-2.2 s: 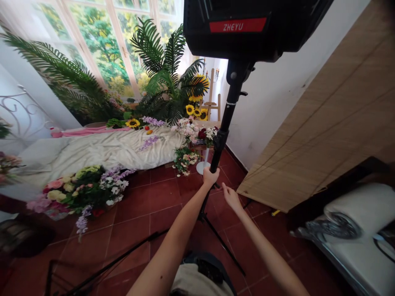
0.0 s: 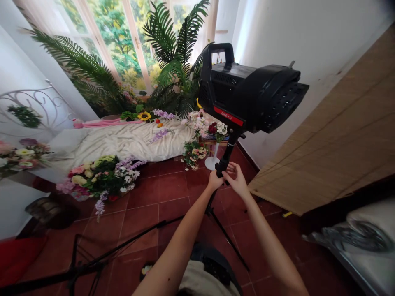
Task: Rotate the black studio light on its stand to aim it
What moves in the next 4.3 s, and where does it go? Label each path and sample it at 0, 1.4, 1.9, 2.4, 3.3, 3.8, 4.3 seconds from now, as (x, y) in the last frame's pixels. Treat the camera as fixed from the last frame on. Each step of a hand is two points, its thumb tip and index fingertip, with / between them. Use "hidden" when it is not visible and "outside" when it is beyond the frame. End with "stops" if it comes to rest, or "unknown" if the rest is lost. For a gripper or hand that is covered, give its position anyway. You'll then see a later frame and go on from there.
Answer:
black ZHEYU studio light on stand: (248, 95) (246, 94) (245, 95) (246, 93) (244, 92) (224, 104) hidden
left hand: (228, 177)/(225, 177) (228, 174)/(225, 176) (228, 174)/(225, 176) (228, 174)/(224, 176) (223, 181)/(220, 178) (135, 241)/(135, 245) outside
right hand: (224, 174)/(229, 164) (230, 180)/(226, 188) (231, 182)/(227, 184) (228, 186)/(230, 185) (231, 182)/(229, 187) (225, 188)/(227, 191) (156, 200)/(157, 202)

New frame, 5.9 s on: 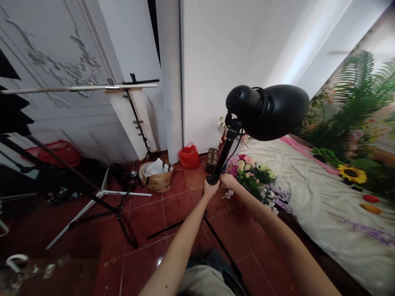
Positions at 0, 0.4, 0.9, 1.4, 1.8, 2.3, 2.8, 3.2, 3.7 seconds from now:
black dome-shade lamp on stand: (268, 110) (269, 111) (271, 110) (269, 110) (267, 111) (266, 110) (261, 100) (305, 43) (312, 35)
right hand: (221, 184)/(220, 181) (221, 185)/(217, 180) (219, 183)/(216, 180) (220, 184)/(219, 183) (219, 201)/(218, 189) (212, 181)/(219, 168) (210, 172)/(215, 170) (216, 152)/(223, 148) (216, 143)/(228, 138)

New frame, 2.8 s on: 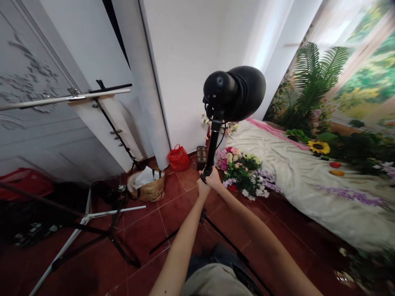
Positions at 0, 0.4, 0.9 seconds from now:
black dome-shade lamp on stand: (236, 93) (265, 34) (269, 26)
right hand: (201, 172)/(205, 169) (203, 151)/(209, 145) (201, 142)/(211, 135)

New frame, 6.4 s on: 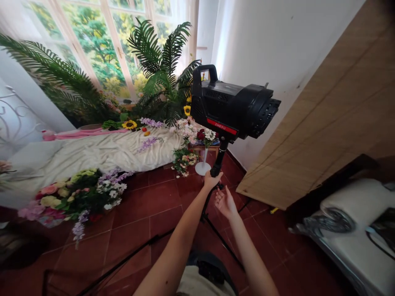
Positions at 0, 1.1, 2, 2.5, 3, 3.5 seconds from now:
black ZHEYU studio light on stand: (233, 107) (233, 106) (233, 105) (232, 108) (234, 110) (239, 99)
right hand: (224, 187)/(218, 190) (221, 185)/(221, 185) (230, 184)/(222, 187) (231, 183)/(227, 184) (215, 177)/(222, 166) (210, 173)/(213, 169)

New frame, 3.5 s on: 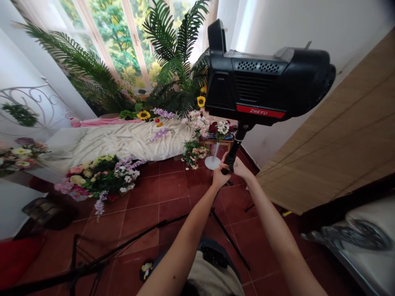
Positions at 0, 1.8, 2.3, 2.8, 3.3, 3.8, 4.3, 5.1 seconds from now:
black ZHEYU studio light on stand: (262, 84) (286, 5) (282, 5) (282, 5) (281, 7) (282, 8) (277, 12) (261, 20)
right hand: (220, 167)/(223, 163) (231, 186)/(236, 188) (224, 188)/(224, 191) (234, 180)/(230, 188) (233, 183)/(232, 188) (234, 185)/(233, 184) (232, 183)/(233, 185) (232, 187)/(229, 190)

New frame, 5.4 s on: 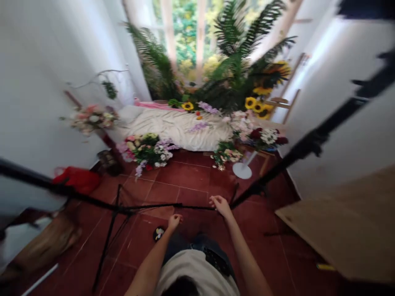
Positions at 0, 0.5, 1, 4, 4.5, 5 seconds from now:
left hand: (184, 215)/(182, 217) (103, 248)/(105, 250) (43, 208)/(32, 210) (30, 183)/(33, 189) stops
right hand: (211, 196)/(212, 200) (140, 217)/(145, 219) (101, 215)/(109, 215) (50, 187)/(51, 187) (46, 196)/(49, 191) (56, 191)/(55, 192)

